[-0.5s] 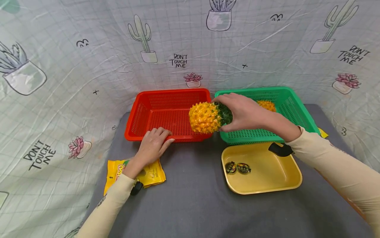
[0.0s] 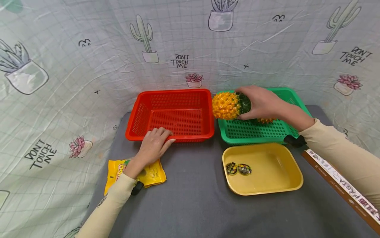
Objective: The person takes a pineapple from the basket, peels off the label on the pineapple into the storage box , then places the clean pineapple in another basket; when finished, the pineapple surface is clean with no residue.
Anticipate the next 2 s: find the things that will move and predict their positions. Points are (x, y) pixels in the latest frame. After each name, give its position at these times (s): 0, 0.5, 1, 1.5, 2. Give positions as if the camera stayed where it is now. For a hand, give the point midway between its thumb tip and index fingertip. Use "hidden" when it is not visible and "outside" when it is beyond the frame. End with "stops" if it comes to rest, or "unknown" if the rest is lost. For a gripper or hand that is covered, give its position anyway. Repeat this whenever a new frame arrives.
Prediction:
yellow pineapple with green crown: (229, 106) (241, 112) (239, 120) (239, 126) (241, 127)
right hand: (236, 105) (248, 112) (246, 121) (246, 126) (248, 128)

